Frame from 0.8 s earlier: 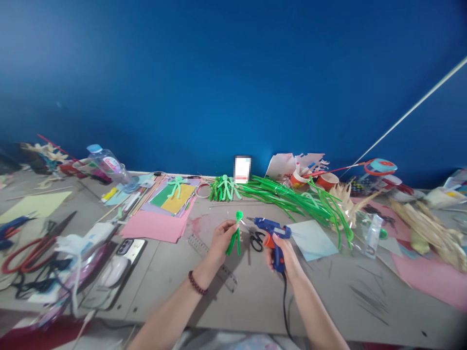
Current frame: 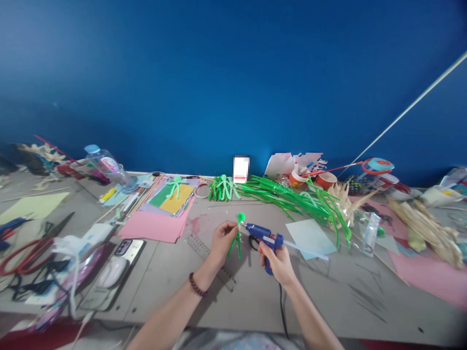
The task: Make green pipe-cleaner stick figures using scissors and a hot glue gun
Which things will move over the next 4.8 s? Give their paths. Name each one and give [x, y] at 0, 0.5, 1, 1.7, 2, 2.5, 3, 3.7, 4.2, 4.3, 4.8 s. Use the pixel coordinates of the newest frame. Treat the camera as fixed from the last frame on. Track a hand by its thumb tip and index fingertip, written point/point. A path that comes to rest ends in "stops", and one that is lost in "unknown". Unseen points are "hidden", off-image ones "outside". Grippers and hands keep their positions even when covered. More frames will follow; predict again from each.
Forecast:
blue hot glue gun: [266, 238] [266, 237] [266, 238] [266, 237] [266, 237] [267, 236] [265, 237] [284, 234] [317, 239] [325, 241] [329, 241]
left hand: [241, 227]/[238, 229] [242, 227]/[239, 230] [241, 227]/[239, 229] [241, 227]/[238, 229] [239, 225]/[238, 228] [239, 225]/[238, 227] [239, 224]/[241, 229] [232, 221]/[233, 225] [233, 221]/[232, 224] [233, 221]/[232, 224] [239, 223]/[237, 226]
right hand: [261, 242]/[261, 255] [261, 242]/[262, 260] [261, 242]/[262, 260] [260, 243]/[259, 254] [259, 244]/[260, 258] [261, 242]/[259, 252] [259, 242]/[259, 256] [288, 235]/[272, 246] [309, 261]/[303, 257] [312, 261]/[305, 256] [320, 264]/[318, 263]

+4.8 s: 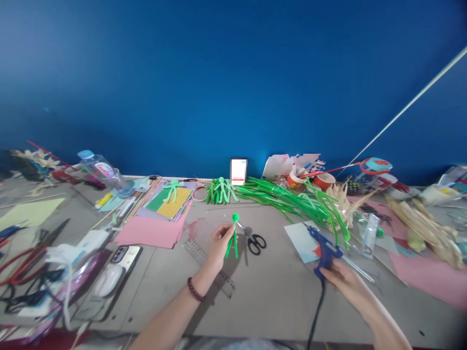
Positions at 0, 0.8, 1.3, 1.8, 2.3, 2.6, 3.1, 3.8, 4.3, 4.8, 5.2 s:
blue hot glue gun: [325, 248] [310, 245] [303, 252] stops
right hand: [319, 267]/[317, 265] [317, 262]/[320, 258] [278, 219]/[273, 218] [265, 207]/[259, 203] [265, 200]/[260, 199] [257, 197]/[253, 193] [257, 184]/[250, 182] [263, 206]/[266, 201] [274, 205]/[276, 205] [266, 199]/[269, 198] [265, 204]/[258, 204]

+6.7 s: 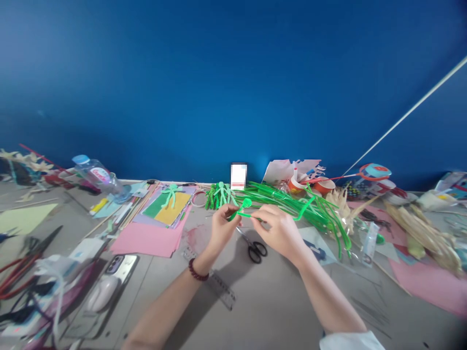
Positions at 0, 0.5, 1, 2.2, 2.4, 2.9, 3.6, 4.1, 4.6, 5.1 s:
green pipe-cleaner stick figure: [239, 212] [234, 209] [238, 214] [240, 210] [242, 211] [243, 212] [244, 211] [245, 211] [245, 211] [248, 220]
long green pipe cleaner: [274, 220] [275, 223] [276, 219] [281, 212] [280, 211] [268, 208] [267, 209] [267, 210] [267, 210] [270, 206]
left hand: [242, 216]/[239, 213] [239, 211]/[238, 221] [245, 210]/[245, 218] [244, 212]/[245, 221] [243, 215]/[245, 215] [238, 216]/[243, 212] [250, 221]/[246, 206] [249, 221]/[248, 206] [250, 222]/[248, 205] [221, 195]/[223, 200]
right hand: [255, 217]/[249, 219] [258, 220]/[252, 220] [260, 215]/[254, 215] [271, 207]/[265, 207] [268, 206]/[264, 207] [255, 208]/[255, 205] [254, 210]/[253, 208] [254, 211]/[252, 208] [254, 210]/[252, 207] [259, 206]/[255, 204]

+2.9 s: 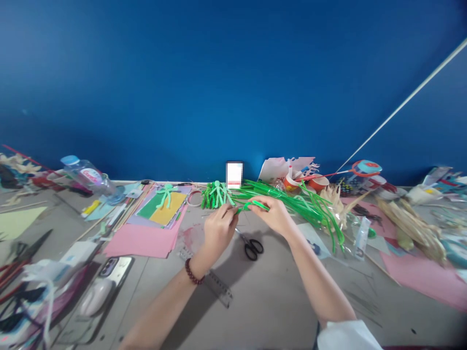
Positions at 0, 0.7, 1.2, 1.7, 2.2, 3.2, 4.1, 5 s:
green pipe-cleaner stick figure: [238, 210] [239, 210] [240, 210] [240, 210] [243, 219] [236, 215] stops
long green pipe cleaner: [263, 206] [262, 207] [262, 208] [262, 208] [265, 204] [268, 211] [264, 227] [279, 224]
left hand: [234, 214]/[238, 211] [245, 219]/[241, 204] [244, 219]/[243, 204] [246, 220]/[243, 204] [216, 194]/[218, 199] [239, 211]/[239, 214] [239, 211]/[233, 215] [239, 210]/[239, 218]
right hand: [250, 206]/[250, 203] [249, 208]/[248, 206] [249, 209]/[247, 206] [249, 208]/[247, 206] [254, 204]/[250, 202] [253, 207]/[251, 196] [251, 224]/[253, 232] [248, 215]/[250, 223]

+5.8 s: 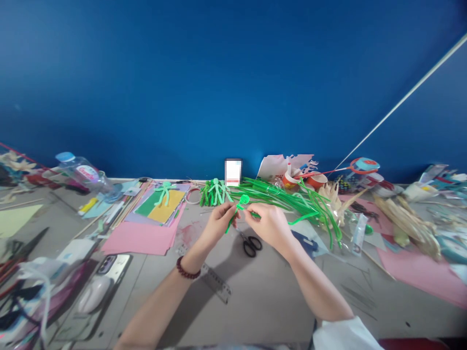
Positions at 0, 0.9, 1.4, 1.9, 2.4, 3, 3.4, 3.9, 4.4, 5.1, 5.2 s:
left hand: [239, 206]/[240, 216] [239, 207]/[240, 215] [236, 207]/[235, 207] [237, 208]/[232, 210] [234, 203]/[233, 207] [238, 207]/[235, 206] [238, 209]/[234, 209] [235, 210]/[236, 203] [234, 212]/[239, 205] stops
right hand: [247, 212]/[250, 220] [248, 212]/[250, 220] [251, 213]/[248, 216] [251, 210]/[249, 216] [252, 208]/[249, 214] [251, 208]/[248, 212] [251, 208]/[248, 214] [252, 208]/[250, 215] [253, 208]/[249, 213] [249, 210]/[243, 213] [249, 209]/[243, 212]

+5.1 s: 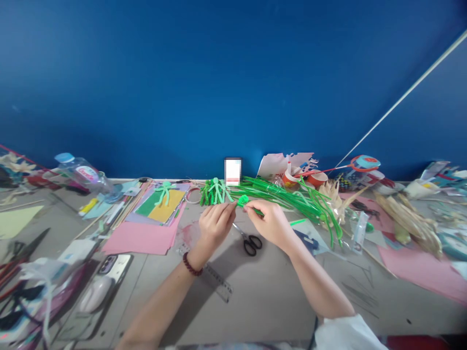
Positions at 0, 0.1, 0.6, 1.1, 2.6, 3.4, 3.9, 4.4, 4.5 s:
green pipe-cleaner stick figure: [238, 204] [238, 204] [233, 204] [231, 205] [235, 209] [233, 211] [232, 207] [225, 208] [225, 208]
long green pipe cleaner: [274, 220] [274, 220] [272, 223] [265, 227] [265, 222] [264, 218] [265, 226] [245, 217] [243, 219]
left hand: [231, 212]/[236, 206] [231, 211]/[236, 206] [230, 207]/[233, 205] [233, 203]/[230, 207] [240, 207]/[237, 211] [239, 207]/[237, 212] [237, 207]/[235, 211] [230, 203]/[226, 204] [229, 202]/[225, 203]
right hand: [249, 209]/[243, 212] [249, 208]/[243, 211] [244, 210]/[244, 223] [237, 209]/[238, 222] [248, 197]/[246, 198] [244, 200]/[242, 201] [243, 199]/[241, 202] [232, 212]/[226, 210] [232, 212]/[226, 211]

